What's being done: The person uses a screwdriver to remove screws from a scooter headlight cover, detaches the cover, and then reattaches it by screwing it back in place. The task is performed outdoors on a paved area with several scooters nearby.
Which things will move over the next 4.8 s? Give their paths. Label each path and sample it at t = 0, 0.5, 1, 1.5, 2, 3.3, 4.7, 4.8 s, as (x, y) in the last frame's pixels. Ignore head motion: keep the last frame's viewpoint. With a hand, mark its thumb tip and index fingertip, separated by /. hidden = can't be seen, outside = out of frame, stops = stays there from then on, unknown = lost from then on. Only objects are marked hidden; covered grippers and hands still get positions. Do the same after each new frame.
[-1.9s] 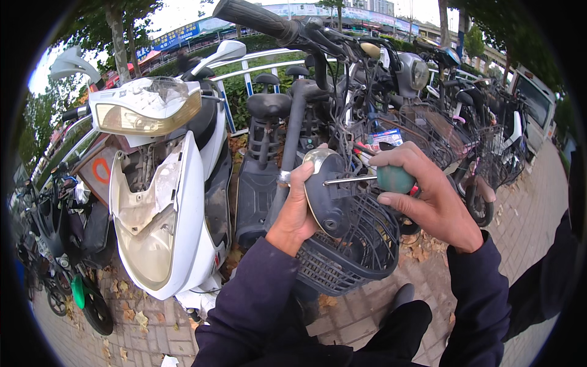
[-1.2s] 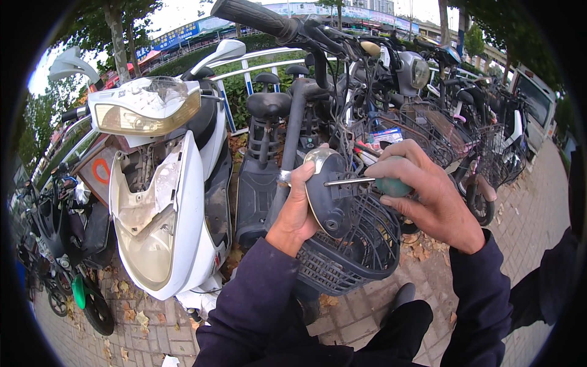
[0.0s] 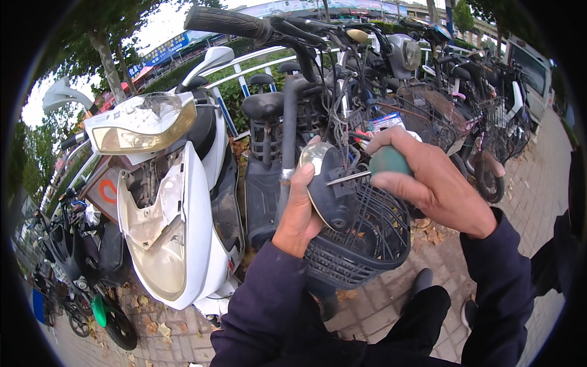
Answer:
green-handled screwdriver: (377, 167) (386, 173) (394, 175) (397, 179) (398, 178) (403, 183) stops
left hand: (307, 158)/(320, 140) (313, 162)/(322, 139) (323, 168)/(322, 139) (332, 171)/(326, 140) (333, 170)/(324, 140) (344, 175)/(327, 140) (346, 178)/(326, 140) (348, 180)/(327, 139)
right hand: (376, 180)/(377, 151) (391, 169)/(381, 145) (399, 168)/(389, 154) (407, 159)/(395, 162) (409, 156)/(398, 157) (412, 172)/(398, 165) (419, 156)/(400, 161) (415, 156)/(399, 164)

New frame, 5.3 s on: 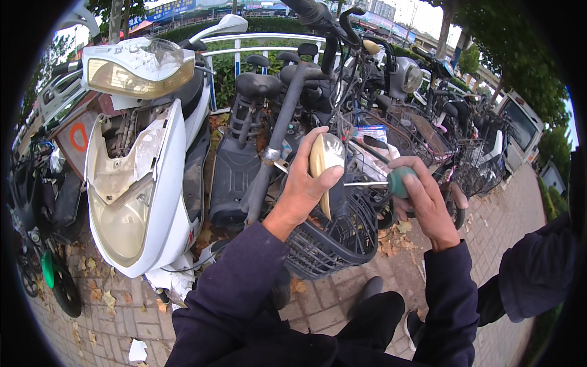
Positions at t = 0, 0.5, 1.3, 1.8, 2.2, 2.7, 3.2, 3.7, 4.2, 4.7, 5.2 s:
left hand: (345, 169)/(326, 129) (345, 169)/(325, 130) (343, 168)/(323, 129) (344, 169)/(324, 129) (341, 163)/(326, 129) (340, 161)/(330, 132) (332, 159)/(325, 131) (318, 151)/(319, 128) (318, 153)/(317, 128) (323, 156)/(319, 130) (326, 156)/(320, 131)
right hand: (409, 170)/(391, 168) (406, 174)/(391, 171) (408, 165)/(390, 166) (408, 162)/(390, 171) (404, 164)/(386, 173) (413, 161)/(390, 175) (408, 159)/(391, 171) (397, 186)/(393, 161) (398, 173)/(385, 159) (397, 173)/(385, 159) (402, 165)/(383, 159)

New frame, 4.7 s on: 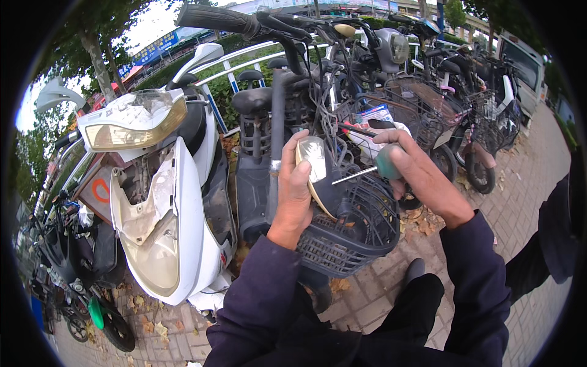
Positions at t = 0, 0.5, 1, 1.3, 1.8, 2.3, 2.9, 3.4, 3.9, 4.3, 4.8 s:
left hand: (308, 159)/(307, 132) (310, 158)/(309, 132) (310, 156)/(309, 131) (310, 157)/(310, 131) (321, 157)/(314, 132) (322, 159)/(317, 135) (327, 164)/(318, 136) stops
right hand: (389, 155)/(378, 142) (393, 145)/(377, 143) (392, 144)/(376, 148) (393, 153)/(376, 151) (400, 132)/(380, 147) (393, 160)/(380, 139) (393, 155)/(380, 151) (395, 155)/(380, 149) (394, 154)/(380, 146) (401, 151)/(380, 140) (398, 143)/(380, 147)

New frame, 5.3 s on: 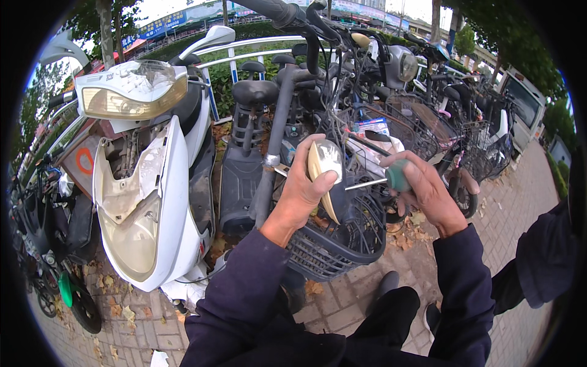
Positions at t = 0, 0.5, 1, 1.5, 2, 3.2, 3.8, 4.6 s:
green-handled screwdriver: (390, 178) (390, 173) (388, 177) (387, 178) (388, 175) (386, 173) (385, 172) (382, 168)
left hand: (337, 170)/(322, 137) (329, 165)/(321, 137) (330, 165)/(320, 135) (331, 167)/(319, 134) (331, 164)/(322, 135) (323, 158)/(322, 138) (320, 156)/(323, 137) (316, 149)/(327, 137)
right hand: (406, 158)/(382, 160) (407, 165)/(385, 155) (404, 166)/(385, 150) (399, 158)/(380, 160) (398, 165)/(383, 161) (395, 175)/(385, 156) (395, 175)/(386, 147) (388, 171)/(382, 147)

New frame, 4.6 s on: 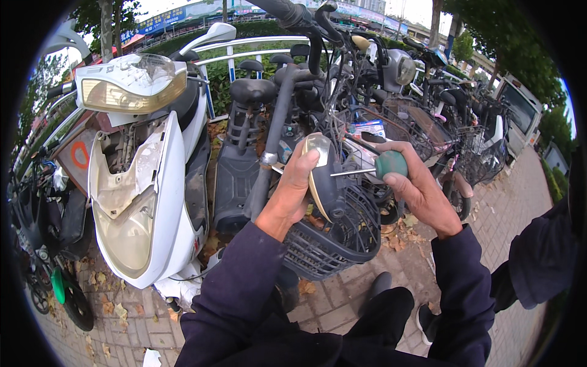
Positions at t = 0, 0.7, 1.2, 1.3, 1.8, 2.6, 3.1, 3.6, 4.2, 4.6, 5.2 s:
green-handled screwdriver: (380, 168) (381, 173) (381, 171) (381, 171) (382, 174) (381, 170) (378, 172) (377, 167) (377, 164) (379, 173) (417, 173)
left hand: (316, 148)/(326, 137) (320, 153)/(321, 135) (319, 154)/(320, 135) (318, 153)/(320, 135) (321, 156)/(319, 134) (316, 153)/(318, 132) (317, 157)/(316, 133) (313, 154)/(316, 133) (309, 149)/(318, 135) (321, 160)/(312, 131) (282, 139)/(313, 133)
right hand: (386, 171)/(380, 148) (391, 168)/(380, 158) (386, 174)/(380, 145) (385, 174)/(380, 145) (396, 163)/(378, 157) (391, 170)/(378, 152) (390, 155)/(378, 162) (384, 148)/(374, 161) (382, 160)/(376, 158) (383, 141)/(386, 182) (435, 158)/(415, 173)

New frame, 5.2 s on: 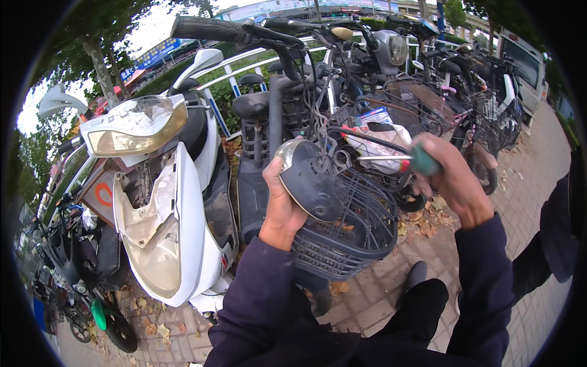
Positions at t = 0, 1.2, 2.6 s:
green-handled screwdriver: (415, 159) (419, 211) (391, 181)
black scooter headlight with cream rim: (310, 179) (290, 175) (362, 158)
left hand: (271, 153)/(305, 139) (253, 143)/(308, 141) (340, 153)/(340, 144)
right hand: (430, 138)/(414, 158) (432, 205)/(411, 203) (381, 187)/(393, 180)

